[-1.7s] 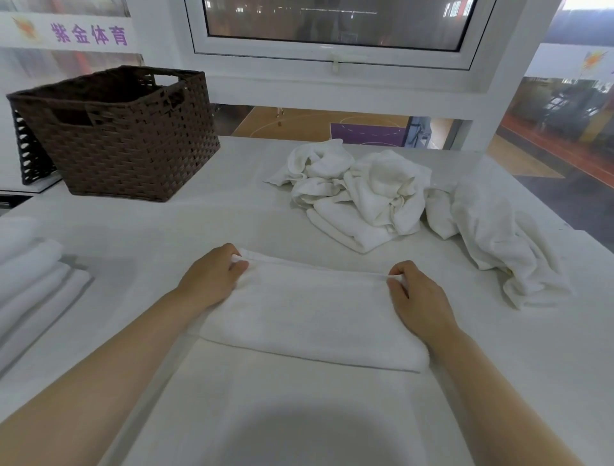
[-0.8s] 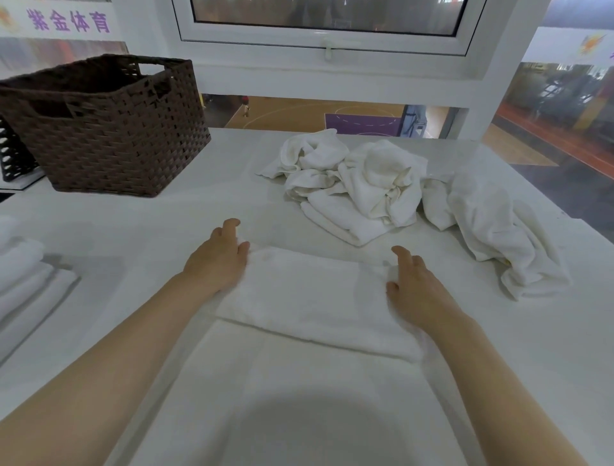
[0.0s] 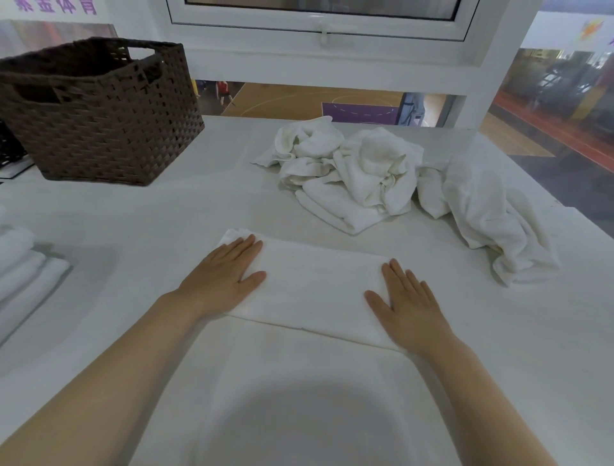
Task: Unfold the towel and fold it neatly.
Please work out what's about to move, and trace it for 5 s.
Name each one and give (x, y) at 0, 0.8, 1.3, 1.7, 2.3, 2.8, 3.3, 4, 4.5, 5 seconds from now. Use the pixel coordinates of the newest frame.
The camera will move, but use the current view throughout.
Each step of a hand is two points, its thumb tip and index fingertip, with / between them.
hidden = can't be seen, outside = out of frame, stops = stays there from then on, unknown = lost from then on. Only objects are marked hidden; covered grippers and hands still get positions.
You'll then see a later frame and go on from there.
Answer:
white towel: (312, 289) (305, 293) (301, 292) (313, 301) (309, 302) (290, 313) (294, 305) (307, 297) (303, 294) (301, 296)
left hand: (262, 271)/(259, 238) (409, 381)/(417, 359) (387, 367)/(393, 360) (402, 319)/(394, 318) (274, 325)/(257, 330) (233, 337)/(224, 350) (251, 301)/(254, 278) (265, 329)/(287, 307) (242, 332)/(278, 304) (257, 323)/(247, 286)
right hand: (369, 291)/(386, 262) (403, 288)/(395, 277) (396, 283)/(416, 300) (407, 236)/(417, 246) (269, 235)/(278, 235) (242, 269)/(250, 275) (314, 294)/(312, 272) (319, 298)/(326, 271) (321, 301)/(331, 273) (324, 325)/(334, 289)

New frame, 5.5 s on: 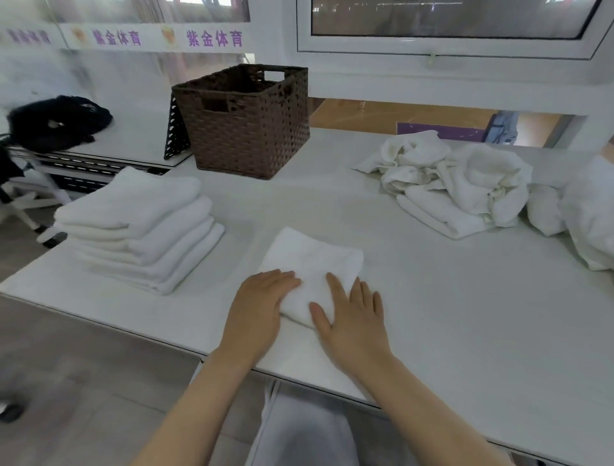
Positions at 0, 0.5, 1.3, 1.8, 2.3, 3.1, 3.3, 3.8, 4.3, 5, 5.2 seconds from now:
white towel: (312, 272) (255, 266) (239, 269) stops
thick folded white towel: (441, 212) (441, 212) (441, 212) (441, 212) (443, 210) (423, 246) (419, 248) (416, 254) (418, 268) (386, 271) (347, 242)
left hand: (277, 294)/(297, 281) (211, 283)/(232, 274) (381, 285)/(385, 265) (403, 259)/(407, 242) (397, 256)/(398, 233) (387, 254)/(403, 238) (386, 258)/(402, 244) (394, 288)/(405, 252) (374, 286)/(391, 274) (347, 265)/(363, 264) (307, 240)/(323, 243)
right hand: (317, 303)/(332, 271) (251, 303)/(272, 264) (452, 278)/(456, 255) (453, 240)/(473, 220) (476, 236)/(474, 216) (451, 272)/(456, 246) (444, 273)/(455, 243) (455, 280)/(447, 248) (467, 274)/(452, 284) (408, 277)/(416, 241) (372, 250)/(384, 212)

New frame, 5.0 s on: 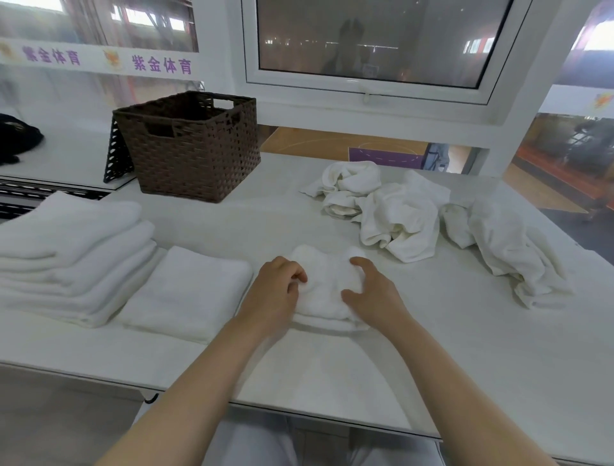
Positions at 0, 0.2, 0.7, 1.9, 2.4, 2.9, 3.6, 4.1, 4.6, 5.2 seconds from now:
thick folded white towel: (326, 286) (288, 260) (187, 271) (202, 285) (187, 286) stops
white towel: (399, 221) (399, 221) (399, 221) (399, 221) (399, 221) (400, 218) (385, 237) (383, 239) (389, 250) (394, 255)
left hand: (290, 282)/(304, 281) (250, 261)/(266, 263) (136, 276)/(159, 273) (205, 265)/(206, 263) (337, 286)/(336, 268) (323, 280)/(321, 264) (339, 282)/(343, 264) (346, 287)/(345, 282) (333, 276)/(344, 279) (330, 292)/(341, 293)
right hand: (345, 290)/(351, 257) (310, 267)/(321, 232) (210, 272)/(222, 237) (274, 303)/(278, 275) (396, 292)/(402, 269) (392, 259)/(398, 244) (356, 273)/(349, 271) (357, 272)/(353, 262) (383, 260)/(391, 284) (344, 262)/(361, 246)

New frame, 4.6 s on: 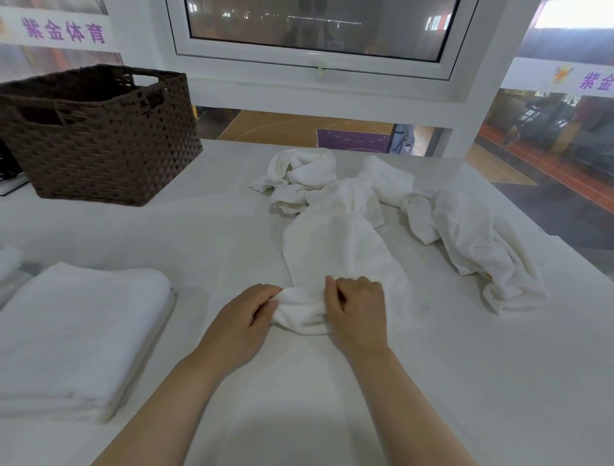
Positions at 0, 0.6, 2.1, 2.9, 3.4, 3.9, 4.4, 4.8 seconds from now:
white towel: (341, 261) (348, 264) (351, 283) (357, 289) (361, 312) (357, 301) (372, 296) (374, 298)
left hand: (273, 301)/(286, 304) (271, 320)/(281, 324) (260, 297)/(276, 293) (275, 303)/(279, 306) (280, 305)/(284, 309) (276, 303)/(285, 304) (278, 303)/(269, 304) (280, 303)/(276, 304)
right hand: (333, 276)/(343, 307) (290, 277)/(311, 253) (372, 265)/(379, 282) (415, 285)/(415, 274) (356, 275)/(355, 258) (337, 244)/(344, 256) (318, 285)/(310, 271) (301, 286)/(315, 285)

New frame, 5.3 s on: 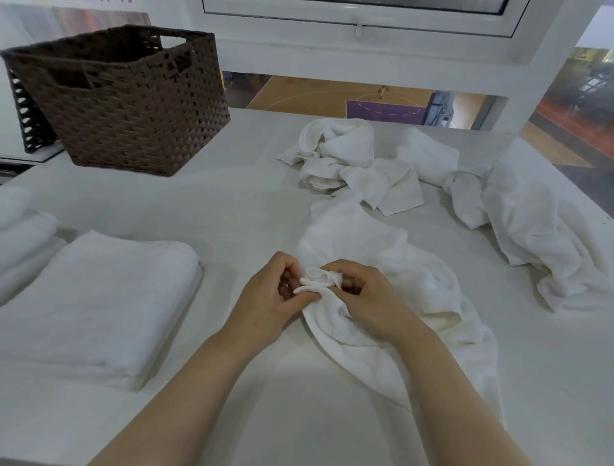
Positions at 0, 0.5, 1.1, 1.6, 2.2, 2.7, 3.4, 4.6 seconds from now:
white towel: (403, 286) (403, 287) (366, 292) (371, 294) (391, 275) (414, 182) (390, 166) (377, 166)
left hand: (320, 291)/(300, 282) (319, 297)/(301, 290) (313, 290)/(295, 293) (310, 291)/(300, 293) (292, 204)/(272, 204) outside outside (226, 3)/(215, 11)
right hand: (321, 284)/(315, 280) (318, 290)/(311, 287) (399, 250)/(408, 260) (408, 280)/(418, 277) (562, 172)/(586, 151) outside outside outside/(612, 61)

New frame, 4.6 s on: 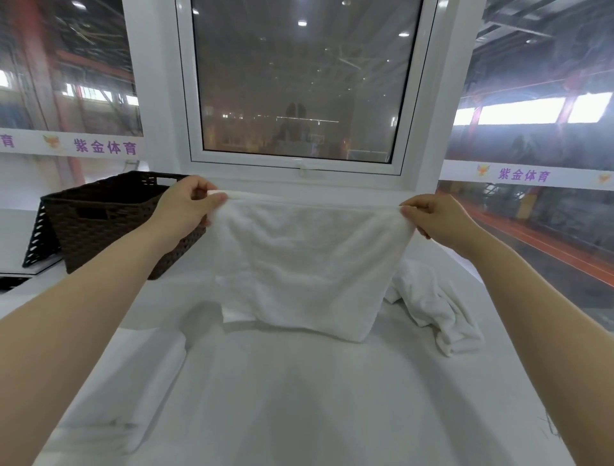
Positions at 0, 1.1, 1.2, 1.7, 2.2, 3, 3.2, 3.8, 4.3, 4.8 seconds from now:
white towel: (305, 264) (301, 347) (302, 347) (302, 369) (302, 375) (303, 378) stops
left hand: (224, 193)/(217, 194) (235, 270)/(230, 271) (233, 272)/(229, 273) (224, 331)/(221, 335) (216, 366)/(218, 371) (213, 404)/(204, 400) (212, 405)/(201, 399) (208, 413)/(204, 411) (280, 380)/(286, 368) (304, 391)/(307, 358)
right hand: (405, 209)/(398, 215) (381, 274)/(377, 281) (382, 277)/(377, 283) (389, 321)/(381, 326) (399, 372)/(390, 382) (393, 414)/(385, 392) (391, 405)/(382, 395) (398, 429)/(395, 430) (390, 359)/(391, 359) (370, 339)/(367, 346)

